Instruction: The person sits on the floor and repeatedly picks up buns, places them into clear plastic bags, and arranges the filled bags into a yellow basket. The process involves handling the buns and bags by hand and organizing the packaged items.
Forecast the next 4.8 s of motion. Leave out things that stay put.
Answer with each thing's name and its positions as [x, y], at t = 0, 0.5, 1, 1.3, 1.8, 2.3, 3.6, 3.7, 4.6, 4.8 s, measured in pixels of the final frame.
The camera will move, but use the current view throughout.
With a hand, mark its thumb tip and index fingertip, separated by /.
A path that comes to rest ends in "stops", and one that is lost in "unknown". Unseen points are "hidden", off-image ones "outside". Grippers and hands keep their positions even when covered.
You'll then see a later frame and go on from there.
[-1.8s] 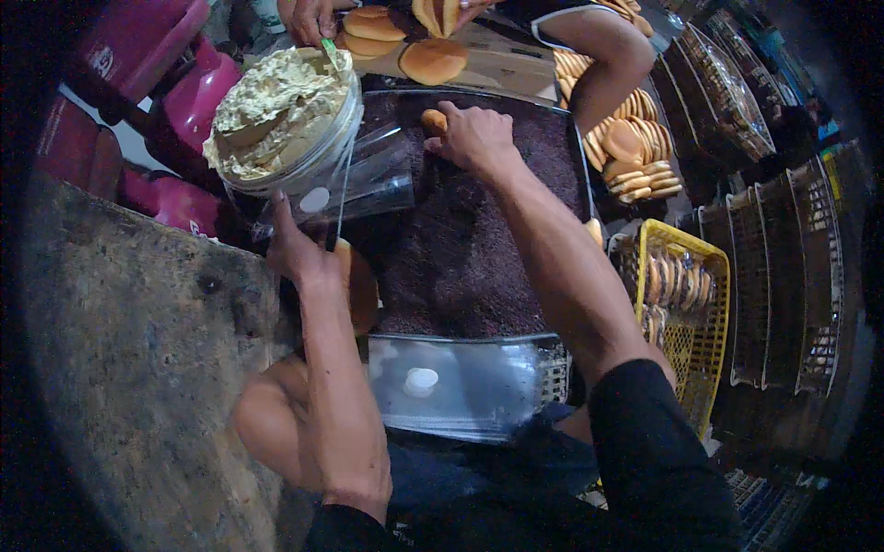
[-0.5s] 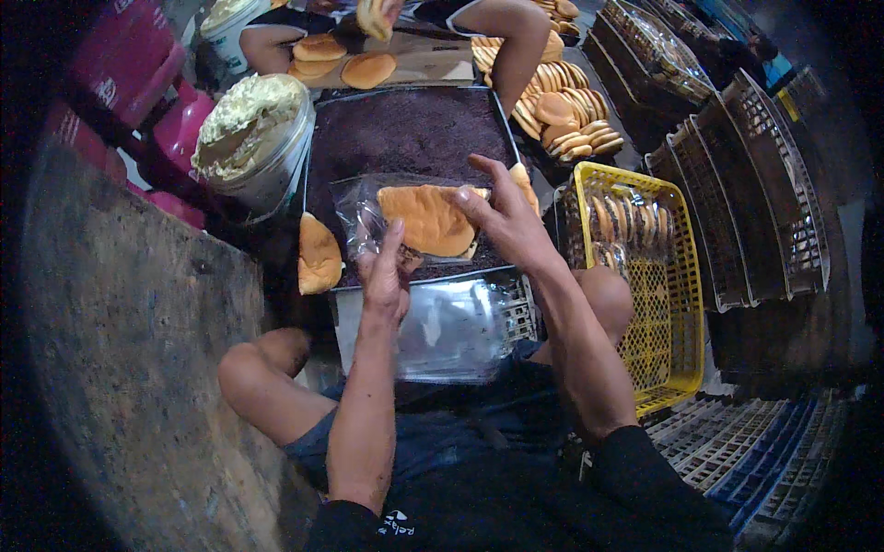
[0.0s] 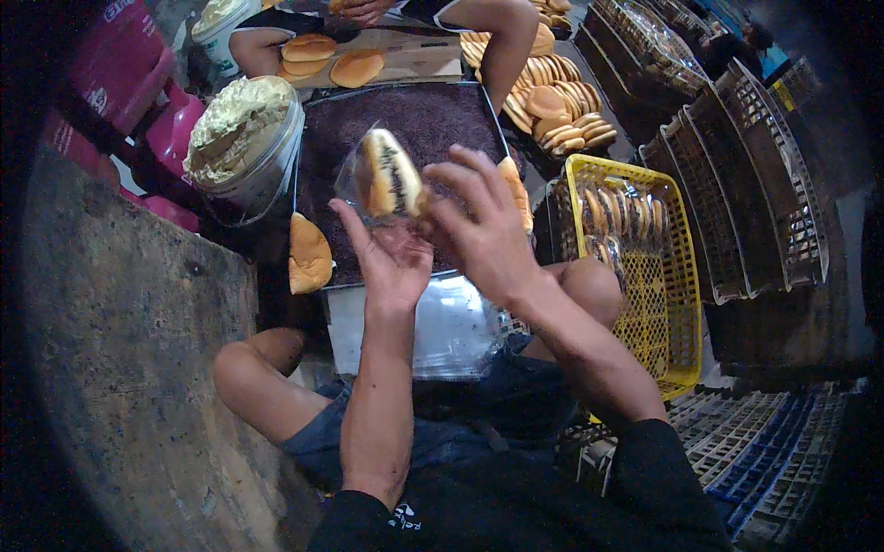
folded filled bun: [388, 174] [635, 194] [641, 210] hidden hidden hidden hidden hidden hidden hidden
clear plastic bag: [383, 174] [637, 195] [641, 210] hidden hidden hidden hidden hidden hidden hidden
folded filled bun: hidden [388, 111] [388, 111] [388, 111] [388, 111] [388, 111] [467, 194] [452, 202] [527, 148] [653, 217]
clear plastic bag: hidden hidden [418, 326] [434, 220] [383, 168] [345, 136] [343, 197] [362, 209] [523, 152] [654, 217]
left hand: [347, 199]/[391, 179] [569, 214]/[532, 190] [432, 338]/[414, 355] [474, 267]/[483, 280] [354, 174]/[364, 174] [284, 127]/[292, 135] [248, 198]/[276, 196] [265, 195]/[289, 186] [516, 190]/[504, 184] [455, 310]/[420, 317]
right hand: [443, 222]/[441, 202] [645, 208]/[670, 184] [618, 207]/[631, 190] [516, 235]/[515, 235] [433, 181]/[435, 182] [388, 133]/[393, 148] [508, 174]/[502, 135] [492, 178]/[484, 133] [530, 189]/[545, 135] [649, 233]/[671, 222]

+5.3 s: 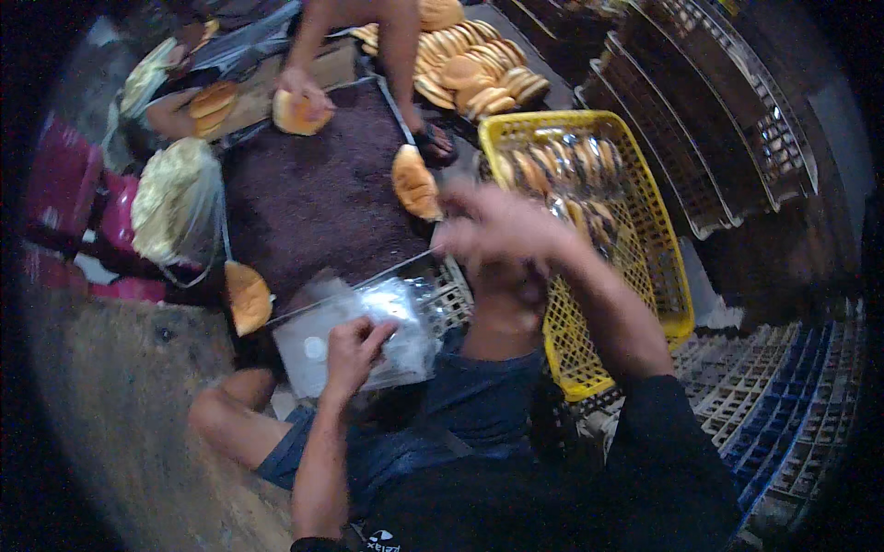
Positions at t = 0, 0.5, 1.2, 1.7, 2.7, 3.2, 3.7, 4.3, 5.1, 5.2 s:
folded filled bun: [301, 113] [301, 113] [301, 113] [287, 139] [314, 197] [295, 205] [628, 203] hidden hidden hidden
clear plastic bag: [345, 324] [306, 257] [354, 237] [217, 217] [276, 213] [286, 218] [629, 203] hidden hidden hidden
clear plastic bag: hidden hidden hidden hidden hidden hidden [362, 340] [363, 255] [261, 262] [265, 259]
left hand: [391, 325]/[382, 345] [341, 283]/[351, 281] [311, 239]/[334, 235] [183, 252]/[207, 243] [201, 254]/[226, 224] [280, 208]/[297, 195] [369, 357]/[347, 372] [351, 265]/[373, 271] [199, 293]/[233, 271] [200, 291]/[234, 271]
right hand: [444, 234]/[448, 205] [379, 243]/[394, 231] [381, 224]/[388, 230] [288, 133]/[281, 119] [325, 159]/[354, 131] [316, 241]/[283, 196] [617, 207]/[642, 193] [417, 238]/[421, 240] [437, 187]/[455, 181] [433, 183]/[449, 178]

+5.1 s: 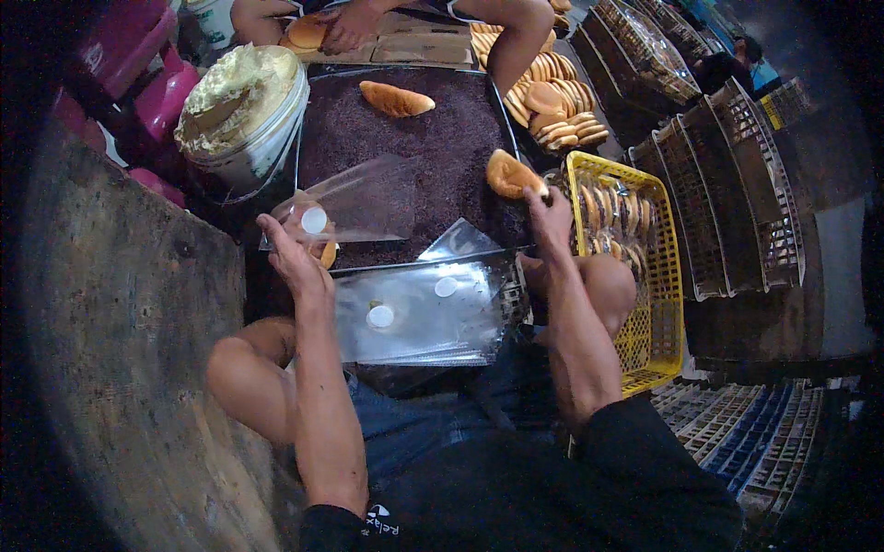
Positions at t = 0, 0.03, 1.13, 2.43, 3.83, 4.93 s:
folded filled bun: [514, 175] [514, 174] [621, 182] hidden hidden hidden
clear plastic bag: [345, 204] [349, 203] [621, 180] hidden hidden hidden
folded filled bun: [396, 98] [396, 98] [396, 98] [396, 98] [423, 104] [505, 162]
clear plastic bag: hidden hidden hidden [465, 152] [303, 171] [489, 166]
left hand: [260, 215]/[301, 204] [261, 214]/[301, 205] [554, 195]/[546, 209] [381, 156]/[416, 174] [227, 186]/[251, 176] [418, 175]/[429, 170]
right hand: [528, 193]/[539, 193] [530, 189]/[537, 189] [617, 210]/[632, 187] [502, 198]/[488, 192] [443, 125]/[451, 102] [487, 212]/[484, 153]

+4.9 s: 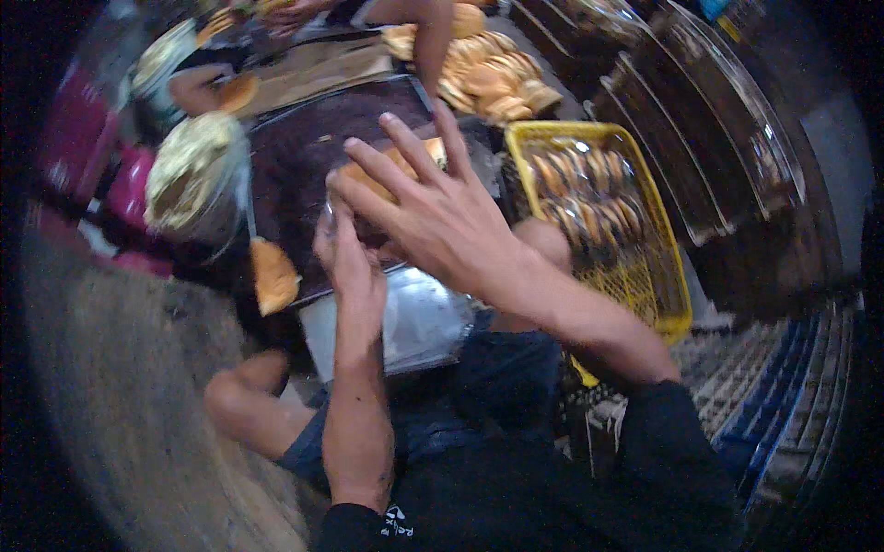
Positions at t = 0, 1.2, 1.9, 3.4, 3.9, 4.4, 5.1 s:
folded filled bun: hidden [322, 126] [333, 118] [349, 181] [611, 261] hidden hidden
clear plastic bag: hidden [376, 221] [264, 209] [350, 189] [607, 262] hidden hidden
clear plastic bag: hidden hidden hidden hidden hidden [395, 294] [240, 252]
left hand: [328, 200]/[350, 190] [378, 254]/[392, 268] [193, 240]/[214, 227] [336, 179]/[348, 176] [408, 324]/[384, 342] [424, 298]/[408, 313] [176, 268]/[190, 273]
right hand: [384, 219]/[358, 166] [422, 226]/[421, 228] [328, 129]/[328, 119] [386, 211]/[375, 143] [609, 281]/[621, 265] [458, 261]/[465, 227] [308, 268]/[317, 250]

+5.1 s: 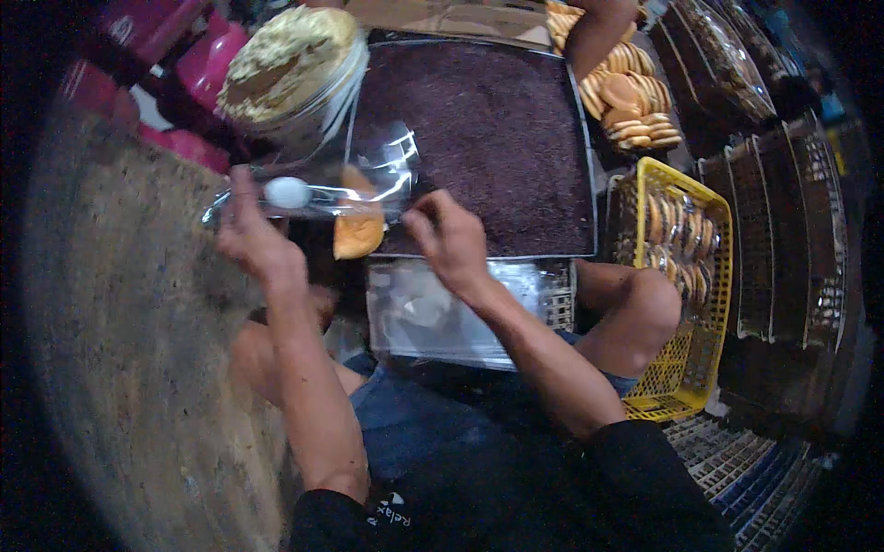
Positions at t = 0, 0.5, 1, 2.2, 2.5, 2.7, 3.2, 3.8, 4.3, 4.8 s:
folded filled bun: [358, 217] [418, 175] [527, 213] [683, 153] [668, 329] [687, 306] hidden hidden hidden hidden
clear plastic bag: [325, 182] [294, 196] [491, 215] [686, 158] [667, 328] [686, 305] hidden hidden hidden hidden
left hand: [237, 180]/[251, 188] [211, 239]/[242, 213] [371, 189]/[404, 172] [560, 213]/[496, 140] [479, 236]/[451, 205] [448, 213]/[434, 208] [482, 325]/[452, 317] [494, 324]/[463, 326] [491, 324]/[474, 322] [502, 324]/[472, 316]
right hand: [404, 227]/[418, 209] [433, 189]/[449, 181] [590, 208]/[578, 171] [682, 203]/[708, 175] [660, 345]/[677, 332] [682, 293]/[684, 298] [475, 38]/[493, 48] [472, 30]/[483, 46] [421, 37]/[446, 38] [430, 49]/[459, 54]

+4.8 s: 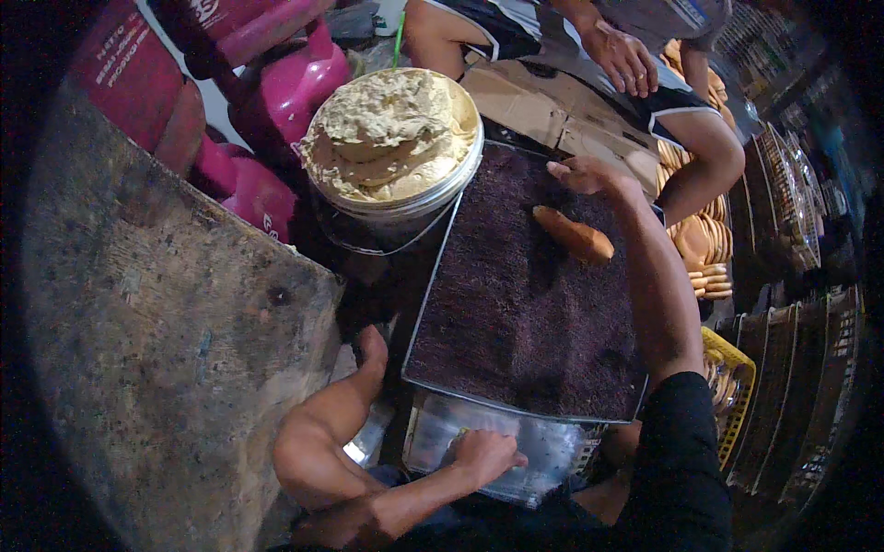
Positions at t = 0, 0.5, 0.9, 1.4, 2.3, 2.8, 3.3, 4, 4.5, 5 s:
folded filled bun: [573, 235] [573, 235] [573, 235] [573, 235] [573, 235] [561, 227] [638, 352] [676, 378] [650, 477] hidden
clear plastic bag: hidden hidden hidden [495, 450] [527, 326] [434, 280] [479, 274] [646, 347] [644, 470] hidden
left hand: [531, 465]/[503, 447] [523, 465]/[495, 452] [518, 466]/[491, 452] [523, 466]/[490, 460] [467, 296]/[471, 306] [378, 278]/[415, 263] [380, 285]/[408, 266] [618, 384]/[616, 339] [500, 305]/[484, 252] [253, 464]/[257, 435]
right hand: [545, 170]/[568, 179] [588, 178]/[587, 174] [613, 202]/[617, 201] [637, 262]/[636, 253] [596, 373]/[606, 358] [575, 253]/[577, 226] [696, 339]/[702, 303] [654, 432]/[691, 418] [665, 483]/[679, 476] [736, 344]/[736, 338]

